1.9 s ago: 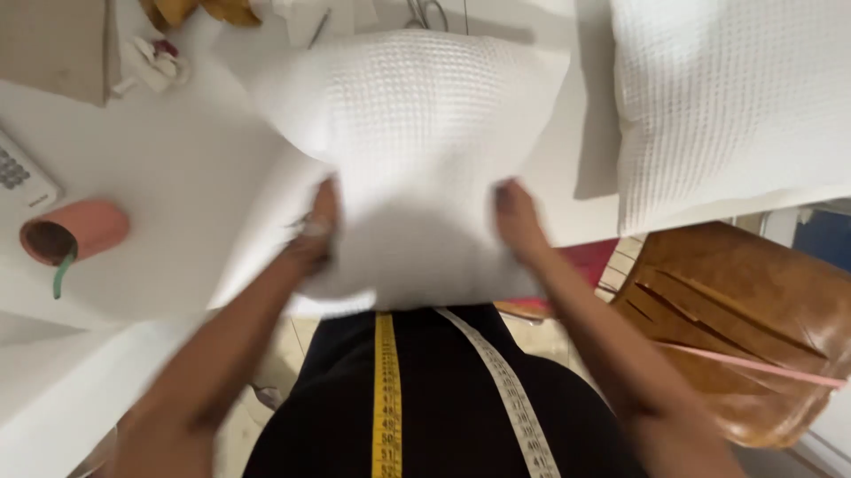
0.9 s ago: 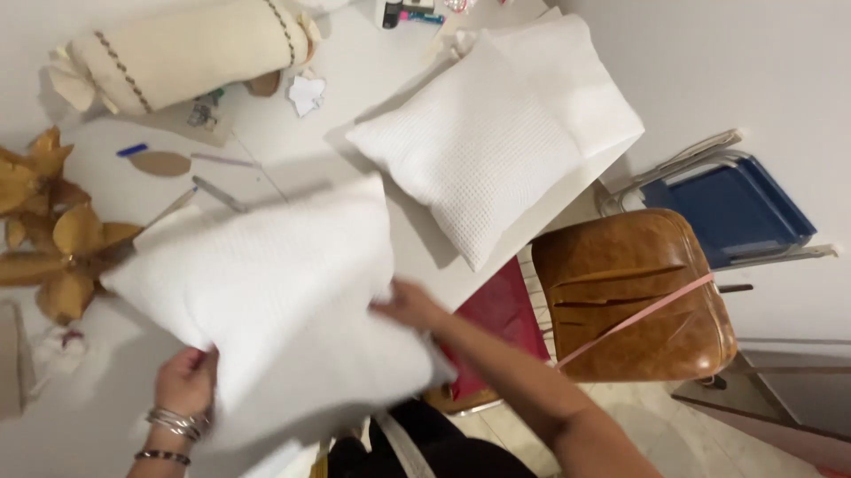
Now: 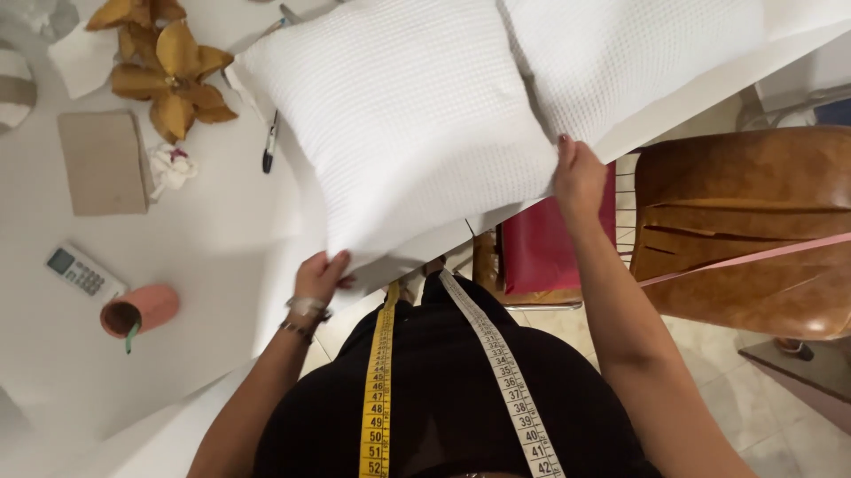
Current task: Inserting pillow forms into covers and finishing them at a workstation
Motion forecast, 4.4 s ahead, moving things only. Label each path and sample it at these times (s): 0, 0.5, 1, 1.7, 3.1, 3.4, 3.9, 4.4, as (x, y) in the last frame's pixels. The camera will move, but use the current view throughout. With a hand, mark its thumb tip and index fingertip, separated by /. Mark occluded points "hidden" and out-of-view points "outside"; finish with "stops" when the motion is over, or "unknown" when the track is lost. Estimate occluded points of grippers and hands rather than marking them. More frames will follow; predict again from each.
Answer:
white waffle pillow cover with cream back: (412, 119) (392, 146) (397, 143) outside (402, 137) (395, 139) (394, 143) (390, 134)
left hand: (344, 254)/(345, 261) (325, 275)/(317, 260) (296, 189)/(299, 191) outside (372, 149)/(342, 102) (357, 122)/(331, 81) (367, 118)/(342, 79) (357, 125)/(336, 90)
right hand: (559, 136)/(558, 164) (516, 188)/(513, 186) (520, 134)/(519, 131) outside (469, 63)/(467, 16) (415, 83)/(404, 39) (446, 66)/(433, 68) outside

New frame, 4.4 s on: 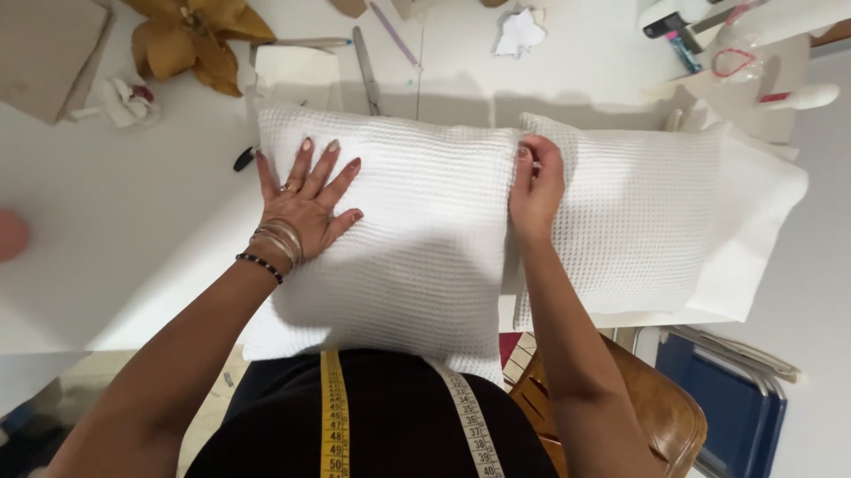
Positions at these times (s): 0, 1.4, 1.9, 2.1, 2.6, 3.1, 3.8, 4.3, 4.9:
white waffle pillow cover with cream back: (386, 239) (378, 232) (381, 225) (390, 237) (390, 235) (433, 250) (406, 240) (417, 262) (381, 286)
left hand: (360, 212)/(359, 164) (435, 338)/(463, 314) (434, 317)/(463, 301) (432, 318)/(461, 298) (433, 332)/(464, 304) (441, 264)/(462, 247) (409, 271)/(411, 260) (453, 204)/(488, 192) (450, 211)/(454, 182)
right hand: (528, 148)/(531, 137) (446, 372)/(465, 348) (421, 336)/(443, 312) (444, 358)/(464, 351) (430, 351)/(440, 340) (512, 367)/(500, 360) (481, 282)/(473, 270) (446, 258)/(467, 241) (477, 263)/(489, 249)

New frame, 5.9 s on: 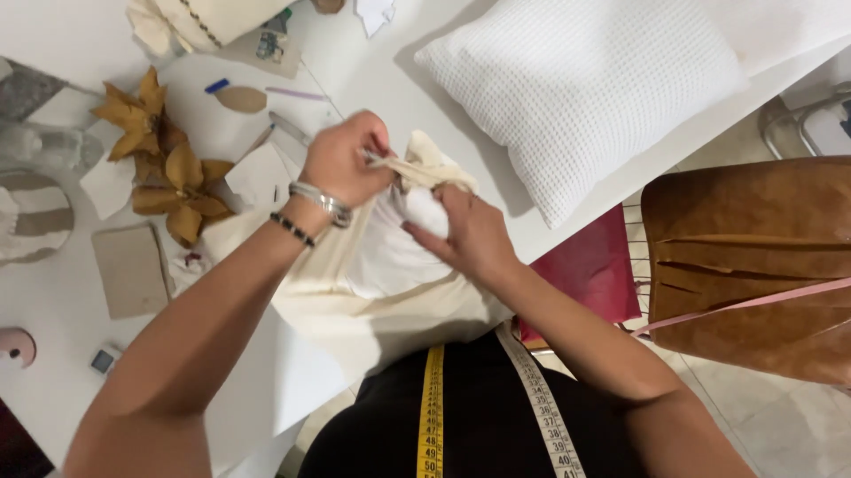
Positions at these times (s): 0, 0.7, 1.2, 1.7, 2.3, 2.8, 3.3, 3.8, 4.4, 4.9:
white waffle pillow cover with cream back: (352, 292) (350, 295) (386, 288) (430, 288) (364, 342) (353, 307) (263, 308) (273, 320) (302, 324) (314, 313)
smooth white pillow insert: (396, 246) (387, 273) (407, 201) (349, 179) (326, 217) (314, 221) (390, 271) (402, 279) (386, 287) (428, 234)
left hand: (395, 171)/(383, 147) (377, 184)/(382, 173) (445, 216)/(396, 160) (274, 110)/(275, 117) (204, 98)/(206, 117) (177, 158)/(190, 125) (309, 231)/(305, 192) (324, 265)/(339, 176) (254, 197)/(267, 201) (292, 236)/(293, 227)
right hand: (408, 231)/(435, 200) (412, 344)/(414, 322) (447, 243)/(455, 214) (464, 286)/(478, 253) (447, 369)/(464, 341) (479, 265)/(464, 261) (386, 268)/(418, 185) (398, 278)/(433, 205) (476, 361)/(480, 316) (527, 264)/(543, 276)

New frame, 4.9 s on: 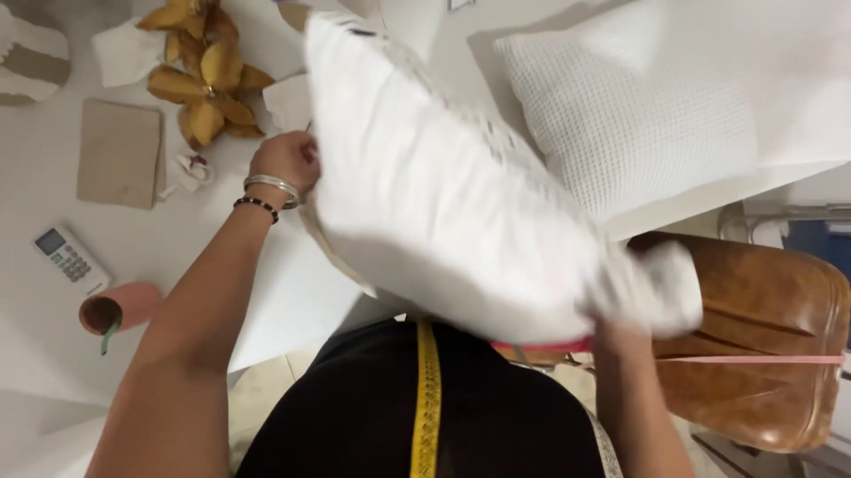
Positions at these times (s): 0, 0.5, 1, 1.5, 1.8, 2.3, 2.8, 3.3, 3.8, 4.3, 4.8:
white waffle pillow cover with cream back: (326, 246) (347, 220) (297, 188) stops
smooth white pillow insert: (459, 199) (453, 124) (556, 81) (484, 146) (457, 196) (449, 193) (429, 180) (452, 187) (443, 188) (452, 189) (439, 197)
left hand: (313, 165)/(316, 155) (467, 269)/(465, 257) (341, 179)/(339, 159) (334, 153)/(298, 85) (383, 235)/(344, 175) (490, 240)/(511, 198) (463, 218)/(497, 187) (477, 214)/(501, 183) (474, 191)/(486, 156) (479, 205)/(497, 172) (429, 249)/(444, 207)
right hand: (554, 248)/(559, 265) (556, 50)/(567, 40) (615, 14)/outside (664, 114)/(649, 103) (582, 148)/(596, 127) (518, 294)/(525, 265) (464, 269)/(477, 232) (573, 317)/(572, 312) (483, 234)/(479, 201) (545, 297)/(555, 284) (473, 303)/(475, 291)

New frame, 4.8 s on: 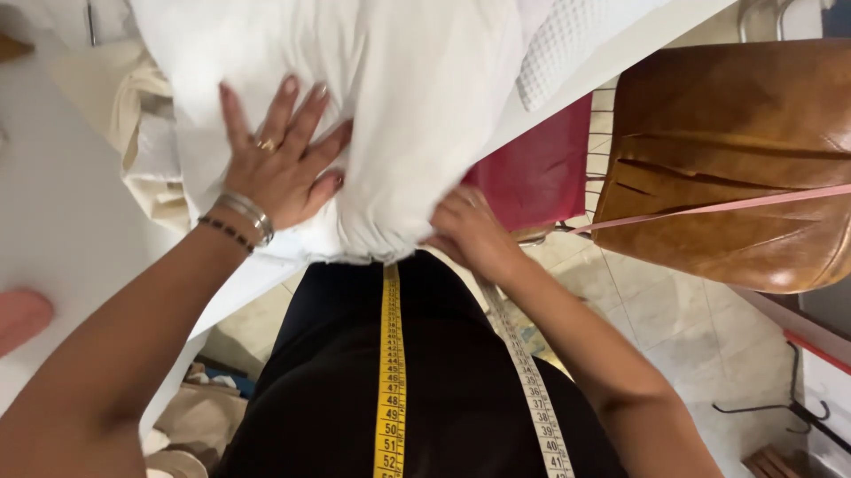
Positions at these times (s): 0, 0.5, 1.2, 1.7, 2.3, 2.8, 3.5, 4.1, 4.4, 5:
smooth white pillow insert: (339, 106) (336, 129) (339, 129) (342, 132) (332, 88) (340, 102) (312, 99) (291, 88) stops
left hand: (343, 186)/(351, 119) (327, 149)/(334, 91) (330, 158)/(336, 95) (339, 153)/(340, 93) (360, 135)/(367, 58) (371, 148)/(377, 58) (408, 227)/(435, 169) (404, 216)/(420, 148) (331, 156)/(334, 69) (334, 147)/(351, 90)
right hand: (416, 244)/(418, 225) (459, 264)/(445, 231) (428, 231)/(439, 191) (522, 217)/(535, 181) (394, 136)/(411, 70) (558, 119)/(566, 102) outside unknown

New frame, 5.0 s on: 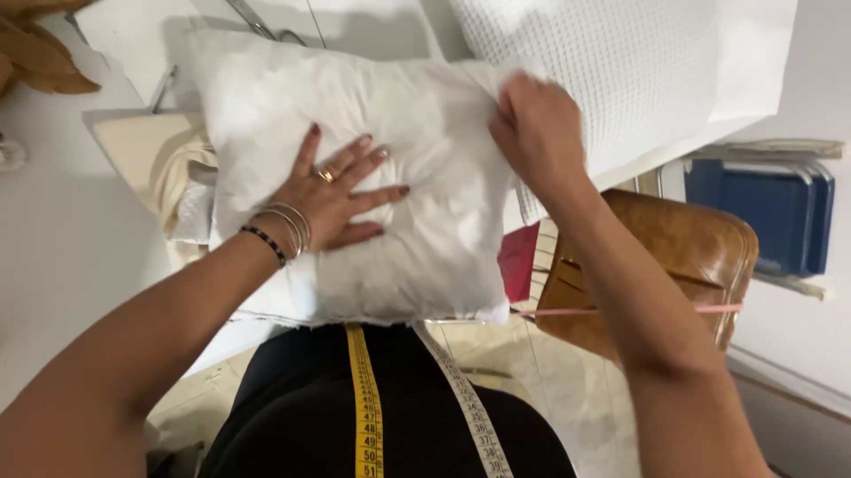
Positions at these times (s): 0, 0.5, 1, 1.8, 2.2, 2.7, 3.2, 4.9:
smooth white pillow insert: (356, 186) (349, 189) (368, 193) (355, 194) (349, 193) (344, 189) (351, 204) (360, 225)
left hand: (385, 235)/(405, 192) (380, 232)/(404, 195) (376, 232)/(399, 197) (326, 198)/(301, 190) (243, 172)/(176, 158) (366, 245)/(396, 180) (381, 227)/(395, 183) unknown
right hand: (498, 122)/(503, 123) (461, 130)/(470, 78) (539, 128)/(554, 98) (402, 230)/(421, 204) (489, 203)/(495, 192) (398, 272)/(408, 224) (466, 290)/(494, 263) (386, 345)/(367, 337)

